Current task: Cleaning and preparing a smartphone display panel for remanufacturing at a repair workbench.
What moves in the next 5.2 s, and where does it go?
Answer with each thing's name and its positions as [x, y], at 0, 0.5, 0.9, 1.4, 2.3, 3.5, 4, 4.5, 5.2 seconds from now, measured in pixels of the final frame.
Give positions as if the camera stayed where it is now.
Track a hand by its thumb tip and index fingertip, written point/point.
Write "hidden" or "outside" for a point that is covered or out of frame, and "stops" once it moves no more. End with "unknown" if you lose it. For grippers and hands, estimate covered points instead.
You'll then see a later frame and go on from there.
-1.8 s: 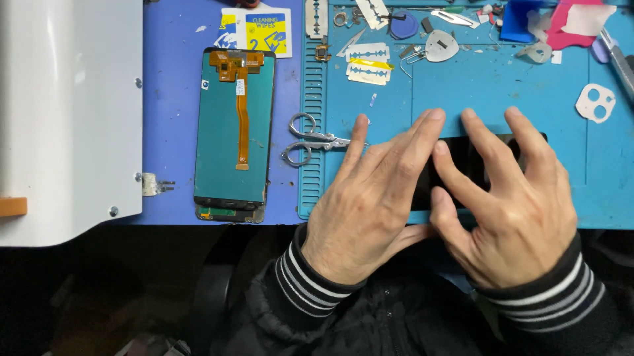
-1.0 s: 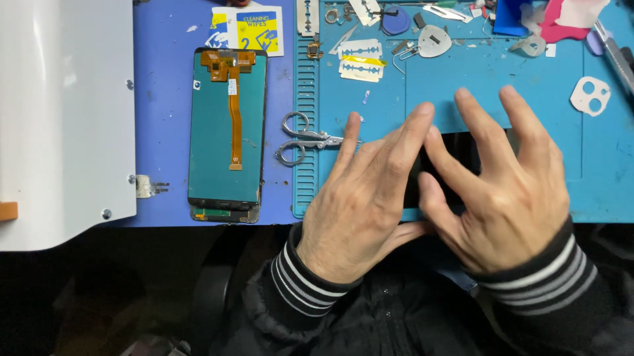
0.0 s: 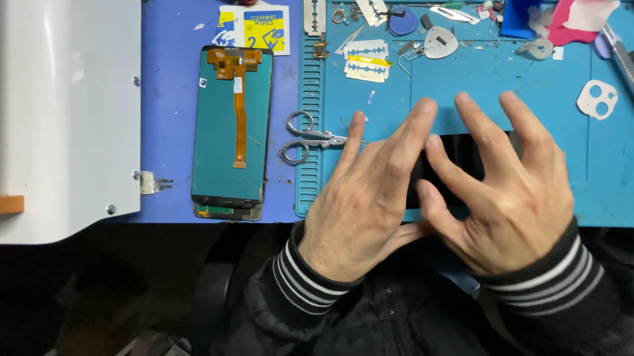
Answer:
small grey wad of adhesive residue: hidden [423, 145] hidden hidden hidden [431, 161] [424, 168] [420, 173] [427, 161]
left hand: [457, 221]/[424, 123] [456, 217]/[422, 121] [453, 227]/[426, 124] [470, 241]/[427, 145] [460, 218]/[443, 129] [431, 213]/[412, 132] [431, 213]/[395, 132] [426, 224]/[390, 134] [427, 213]/[387, 130]
right hand: [422, 182]/[429, 147] [424, 184]/[433, 147] [410, 177]/[423, 128] [432, 206]/[434, 163] [440, 199]/[446, 151] [440, 152]/[444, 151] [436, 186]/[432, 170] [439, 207]/[426, 176] [424, 197]/[419, 165]

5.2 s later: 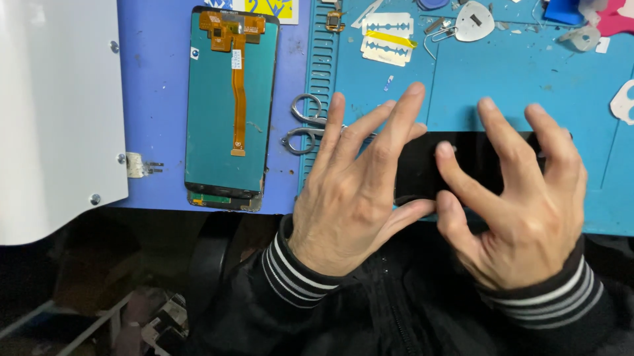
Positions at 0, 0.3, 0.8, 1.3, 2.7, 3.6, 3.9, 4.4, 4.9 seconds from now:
small grey wad of adhesive residue: [453, 148] [453, 150] [436, 159] hidden hidden hidden hidden [444, 158] [446, 155]
left hand: [440, 205]/[415, 110] [442, 208]/[410, 113] [437, 215]/[394, 114] [433, 201]/[399, 117] [429, 206]/[391, 108] [443, 195]/[393, 109] [443, 191]/[395, 109] [447, 218]/[396, 110] [428, 210]/[397, 111]
right hand: [444, 190]/[442, 153] [447, 191]/[443, 155] [443, 201]/[438, 159] [427, 179]/[429, 135] [436, 184]/[429, 149] [425, 175]/[428, 138] [427, 175]/[429, 135] [461, 190]/[461, 158] [436, 184]/[439, 138]

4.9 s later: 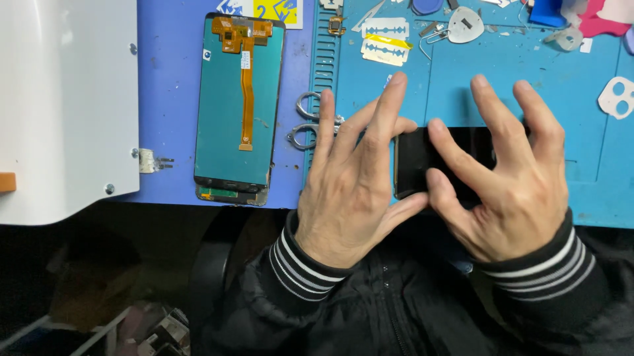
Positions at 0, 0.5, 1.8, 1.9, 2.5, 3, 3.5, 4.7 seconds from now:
small grey wad of adhesive residue: [443, 141] [445, 138] [448, 143] [444, 158] [441, 169] [436, 163] [431, 157] [431, 148]
left hand: [427, 198]/[397, 95] [431, 200]/[396, 95] [437, 199]/[400, 99] [449, 205]/[399, 94] [451, 204]/[403, 96] [442, 200]/[401, 97] [435, 204]/[403, 97] [435, 207]/[401, 99]
right hand: [434, 170]/[436, 126] [438, 180]/[435, 141] [435, 192]/[437, 143] [457, 217]/[447, 168] [453, 213]/[450, 170] [436, 201]/[438, 143] [436, 199]/[438, 151] [437, 185]/[437, 138]

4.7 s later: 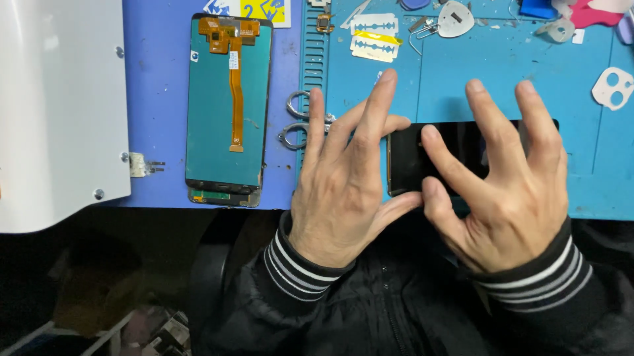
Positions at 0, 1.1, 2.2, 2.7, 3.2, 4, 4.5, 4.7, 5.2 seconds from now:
small grey wad of adhesive residue: [421, 143] [430, 171] [447, 166] [444, 145] [438, 147] [447, 175] [439, 191] [433, 176] [435, 189]
left hand: [429, 203]/[387, 95] [442, 206]/[387, 89] [443, 207]/[393, 93] [440, 203]/[391, 91] [438, 205]/[390, 95] [443, 207]/[391, 101] [453, 229]/[418, 115] [448, 228]/[420, 114] [443, 239]/[421, 116]
right hand: [428, 181]/[427, 134] [446, 215]/[436, 174] [462, 217]/[455, 169] [442, 189]/[448, 128] [441, 193]/[446, 143] [470, 167]/[467, 170] [461, 222]/[448, 191] [449, 237]/[440, 159] [454, 253]/[441, 191]

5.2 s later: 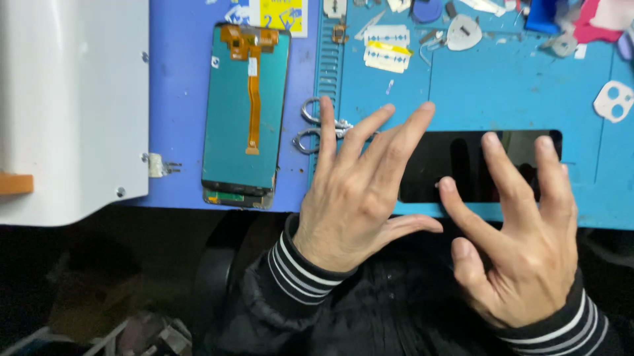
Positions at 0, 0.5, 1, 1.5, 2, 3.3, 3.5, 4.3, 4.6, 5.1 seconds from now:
small grey wad of adhesive residue: [438, 185] [447, 187] [457, 188] [468, 190] [475, 185] [461, 156] [460, 176] [436, 181] [440, 187] [446, 202]
left hand: [447, 236]/[424, 112] [458, 263]/[411, 161] [481, 241]/[437, 124] [484, 232]/[443, 106] [485, 239]/[452, 112] [458, 213]/[468, 90] [461, 224]/[455, 104] [446, 236]/[426, 128] [450, 245]/[426, 130] [452, 247]/[424, 136]
right hand: [458, 246]/[445, 188] [420, 265]/[437, 202] [430, 228]/[447, 166] [452, 237]/[456, 194] [449, 236]/[466, 182] [465, 199]/[473, 147] [459, 231]/[457, 182] [438, 228]/[444, 181] [450, 236]/[447, 192] [480, 260]/[467, 228]

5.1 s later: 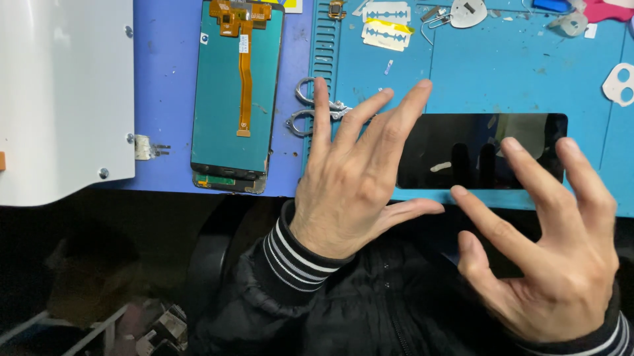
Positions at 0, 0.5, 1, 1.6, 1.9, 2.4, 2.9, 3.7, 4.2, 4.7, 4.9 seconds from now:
small grey wad of adhesive residue: [441, 166] [431, 169] [439, 177] [437, 177] [435, 178] [436, 176] [434, 181] [432, 189] [428, 192] hidden hidden
left hand: [446, 216]/[420, 94] [441, 213]/[422, 95] [443, 217]/[420, 94] [441, 220]/[425, 96] [439, 219]/[422, 100] [436, 222]/[427, 98] [433, 221]/[423, 99] [439, 221]/[425, 101] [439, 219]/[427, 100] [438, 215]/[426, 102] [432, 211]/[428, 102]
right hand: [474, 224]/[461, 191] [442, 201]/[442, 159] [446, 223]/[438, 181] [433, 217]/[437, 184] [436, 215]/[432, 185] [434, 221]/[432, 183] [432, 207]/[429, 166] [440, 179]/[448, 180] [448, 231]/[440, 193] [428, 233]/[425, 181] [425, 236]/[423, 179]

